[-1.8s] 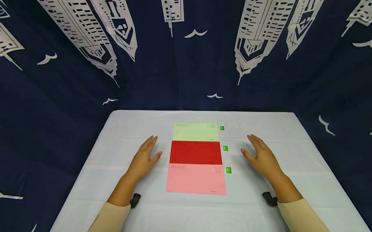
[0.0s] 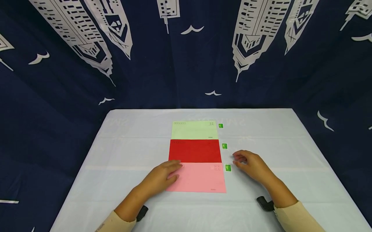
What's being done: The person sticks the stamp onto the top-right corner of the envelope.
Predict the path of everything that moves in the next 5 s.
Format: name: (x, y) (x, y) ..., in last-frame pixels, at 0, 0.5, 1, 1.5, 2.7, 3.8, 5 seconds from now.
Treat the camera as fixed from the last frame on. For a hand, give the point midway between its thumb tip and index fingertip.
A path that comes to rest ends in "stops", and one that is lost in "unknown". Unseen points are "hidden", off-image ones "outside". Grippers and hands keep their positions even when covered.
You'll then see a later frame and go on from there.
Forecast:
left hand: (184, 171) (187, 179) (187, 183) unknown
right hand: (237, 159) (236, 163) (235, 166) (234, 167) (234, 168) (236, 167) (232, 165)

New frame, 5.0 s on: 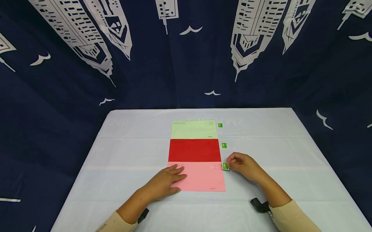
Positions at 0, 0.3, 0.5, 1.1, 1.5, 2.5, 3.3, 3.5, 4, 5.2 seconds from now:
green postage stamp: (226, 166) (224, 166) (222, 165) (219, 164) (217, 164) (214, 166) (213, 167) stops
right hand: (231, 164) (229, 164) (228, 164) (226, 165) (224, 165) (221, 166) stops

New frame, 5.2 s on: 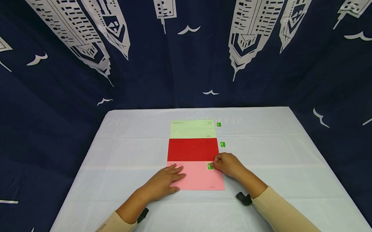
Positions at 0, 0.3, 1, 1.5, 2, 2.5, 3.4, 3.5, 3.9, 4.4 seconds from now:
right hand: (218, 166) (219, 165) (216, 167) (216, 167) (217, 166) (218, 169) (216, 174) stops

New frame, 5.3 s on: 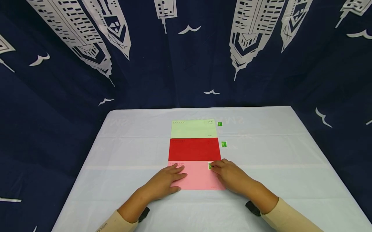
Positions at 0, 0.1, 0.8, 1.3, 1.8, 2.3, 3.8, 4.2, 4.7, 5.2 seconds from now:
right hand: (217, 172) (217, 171) (217, 171) (217, 168) (216, 167) (215, 167) (219, 158) (221, 156) (225, 153) (230, 148)

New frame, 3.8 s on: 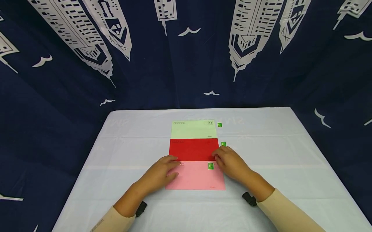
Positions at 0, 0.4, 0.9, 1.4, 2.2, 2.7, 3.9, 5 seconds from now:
left hand: (183, 169) (182, 162) (183, 154) (185, 149) (189, 151) stops
right hand: (219, 158) (221, 156) (224, 153) (230, 148) (232, 146) (231, 144) stops

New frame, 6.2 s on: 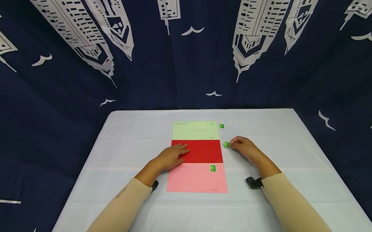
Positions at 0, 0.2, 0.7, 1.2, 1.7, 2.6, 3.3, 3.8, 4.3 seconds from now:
green postage stamp: (227, 145) (227, 144) (223, 142) (218, 142) (215, 141) (212, 142) stops
right hand: (234, 144) (234, 144) (230, 143) (226, 143) (222, 142) (219, 142) stops

